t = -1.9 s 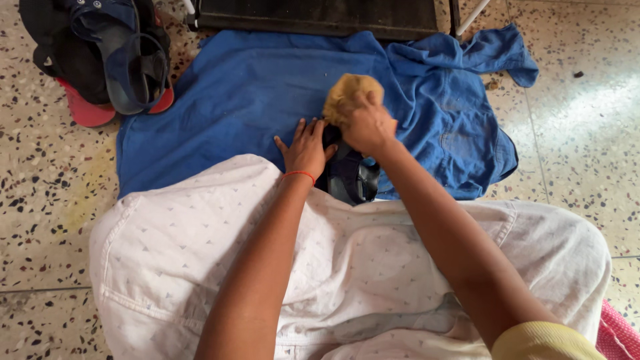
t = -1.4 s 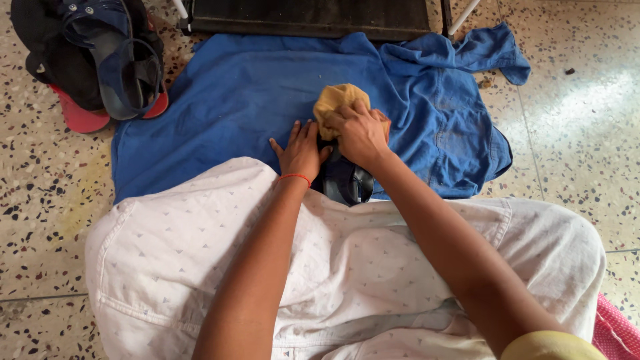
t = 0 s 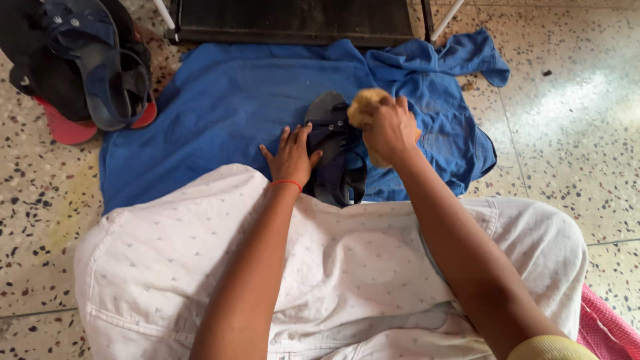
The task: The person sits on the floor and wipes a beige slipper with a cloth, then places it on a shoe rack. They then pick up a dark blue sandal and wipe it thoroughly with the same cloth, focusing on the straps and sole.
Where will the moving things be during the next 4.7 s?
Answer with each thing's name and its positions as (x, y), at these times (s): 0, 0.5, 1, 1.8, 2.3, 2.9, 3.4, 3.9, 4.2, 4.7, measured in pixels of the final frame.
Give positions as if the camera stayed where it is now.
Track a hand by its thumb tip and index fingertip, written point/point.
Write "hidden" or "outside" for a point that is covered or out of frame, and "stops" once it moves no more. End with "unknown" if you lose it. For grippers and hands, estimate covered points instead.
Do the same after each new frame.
yellow wiping cloth: (370, 112) (366, 128) (352, 133) (374, 147) (353, 135) (363, 124) (373, 126) (379, 127) (345, 137) (338, 136)
dark blue strapped sandal: (334, 150) (335, 154) (332, 151) (336, 147) (332, 147) (333, 144) (337, 144) (336, 144) (329, 143) (328, 138)
right hand: (370, 131)/(364, 114) (364, 140)/(359, 120) (354, 151)/(349, 127) (367, 149)/(358, 130) (338, 153)/(343, 142) (354, 145)/(355, 130) (362, 147)/(359, 129) (365, 148)/(365, 134) (339, 162)/(345, 154) (338, 162)/(334, 150)

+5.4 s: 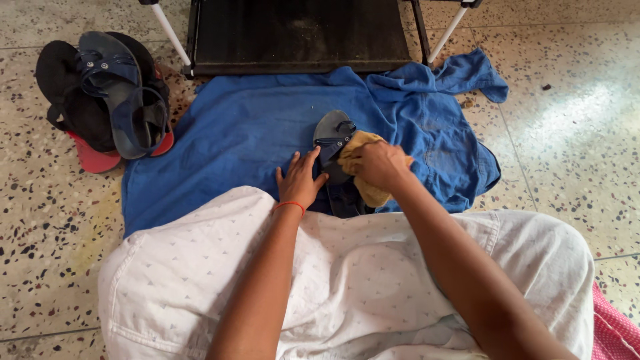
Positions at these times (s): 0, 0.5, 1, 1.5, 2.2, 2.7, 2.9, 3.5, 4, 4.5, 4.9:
yellow wiping cloth: (363, 160) (369, 154) (354, 137) (339, 144) (375, 137) (372, 130) (356, 126) (337, 123) (343, 114) (371, 147) (355, 146)
dark blue strapped sandal: (337, 164) (336, 163) (337, 166) (339, 178) (339, 162) (339, 161) (342, 164) (341, 174) (345, 165) (340, 162) (339, 168)
right hand: (352, 171)/(356, 159) (358, 167)/(362, 162) (352, 166)/(353, 155) (336, 171)/(325, 149) (365, 160)/(374, 133) (357, 158)/(359, 135) (352, 157)/(348, 137) (341, 146)/(331, 133) (342, 121)/(337, 108) (366, 155)/(363, 149) (354, 173)/(341, 161)

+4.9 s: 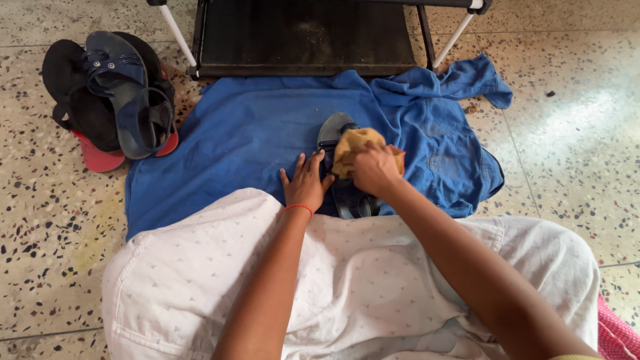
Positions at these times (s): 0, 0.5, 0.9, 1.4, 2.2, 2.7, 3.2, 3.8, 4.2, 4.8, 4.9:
yellow wiping cloth: (359, 148) (352, 151) (354, 147) (357, 148) (354, 157) (372, 158) (361, 171) (357, 175) (355, 169) (361, 167) (367, 165)
dark blue strapped sandal: (342, 170) (342, 173) (342, 169) (341, 170) (341, 162) (345, 165) (340, 161) (341, 154) (340, 150) (338, 160) (338, 161)
left hand: (333, 177)/(321, 151) (330, 177)/(320, 152) (331, 177)/(320, 151) (330, 177)/(320, 149) (330, 178)/(320, 151) (332, 182)/(324, 148) (337, 188)/(331, 157) (336, 187)/(333, 156) (339, 189)/(324, 152) (339, 185)/(315, 159) (339, 184)/(315, 160)
right hand: (358, 175)/(345, 163) (352, 172)/(343, 153) (353, 168)/(345, 155) (351, 172)/(342, 157) (352, 181)/(340, 168) (376, 178)/(366, 155) (368, 181)/(358, 162) (359, 197)/(347, 178) (357, 186)/(349, 169) (362, 190)/(351, 166) (360, 180)/(352, 156)

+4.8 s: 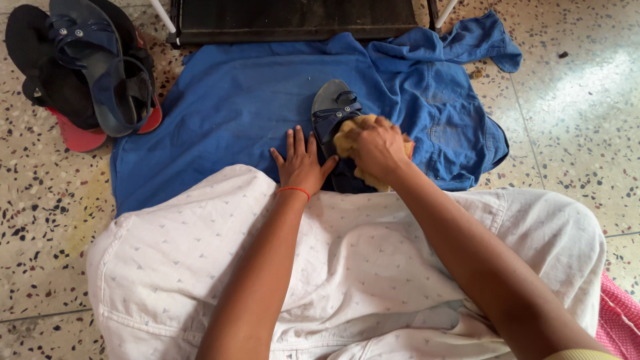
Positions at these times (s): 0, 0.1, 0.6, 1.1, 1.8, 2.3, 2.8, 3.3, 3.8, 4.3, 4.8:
yellow wiping cloth: (358, 140) (363, 138) (363, 140) (364, 142) (365, 138) (359, 138) (350, 151) stops
dark blue strapped sandal: (334, 134) (334, 134) (333, 130) (338, 134) (338, 134) (335, 131) (338, 124) stops
left hand: (335, 160)/(310, 133) (334, 159)/(310, 134) (335, 182)/(322, 165) (336, 178)/(322, 162) (335, 176)/(322, 162) stops
right hand: (358, 164)/(348, 140) (356, 154)/(348, 129) (363, 166)/(353, 143) (371, 163)/(360, 142) (364, 149)/(356, 128) (361, 152)/(351, 133) (361, 164)/(347, 149) (361, 168)/(346, 152) (364, 173)/(347, 154) (366, 166)/(351, 151) (363, 175)/(348, 156)

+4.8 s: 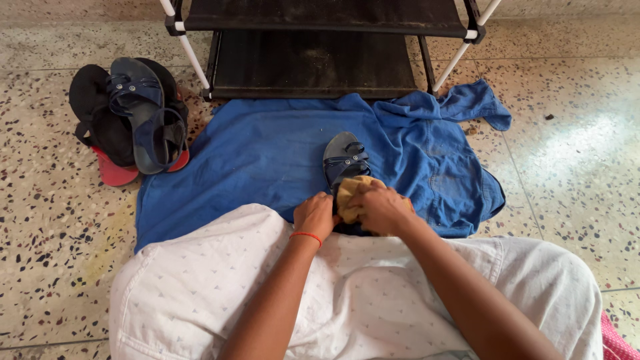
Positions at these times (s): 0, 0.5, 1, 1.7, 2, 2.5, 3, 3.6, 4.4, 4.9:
yellow wiping cloth: (356, 196) (355, 196) (350, 200) (383, 206) (368, 205) (390, 222) (377, 220) (367, 203) (387, 239) (364, 233)
left hand: (339, 217)/(330, 207) (336, 213)/(329, 206) (337, 217)/(328, 206) (341, 211)/(330, 202) (342, 197)/(331, 171) (325, 195)/(329, 179) (329, 192)/(330, 180) (336, 195)/(333, 175) (339, 188)/(331, 181) (338, 191)/(334, 182)
right hand: (367, 222)/(353, 203) (363, 220)/(348, 211) (366, 216)/(350, 205) (370, 195)/(378, 176) (354, 195)/(352, 180) (386, 224)/(374, 210) (375, 230)/(364, 213) (362, 220)/(347, 207) (370, 228)/(359, 213) (366, 237)/(348, 229)

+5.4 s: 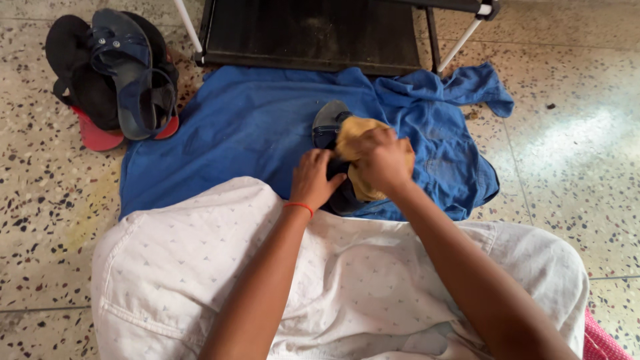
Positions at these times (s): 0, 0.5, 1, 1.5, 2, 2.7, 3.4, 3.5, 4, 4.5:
yellow wiping cloth: (366, 150) (382, 172) (362, 157) (379, 163) (356, 132) (362, 140) (371, 132) (369, 144) (371, 133) (399, 122)
dark blue strapped sandal: (336, 155) (338, 157) (341, 154) (349, 142) (348, 197) (345, 175) (349, 167) (347, 169) (350, 169) (354, 166)
left hand: (346, 179)/(336, 157) (336, 184)/(318, 133) (341, 190)/(322, 127) (337, 173)/(330, 126) (343, 193)/(334, 136) (344, 196)/(331, 136) stops
right hand: (361, 167)/(352, 147) (364, 161)/(367, 150) (338, 171)/(337, 145) (336, 171)/(344, 156) (350, 153)/(341, 128) (352, 155)/(344, 142) (360, 123)/(357, 107) (355, 132)/(352, 117) (358, 147)/(353, 137) (377, 123)/(377, 110)

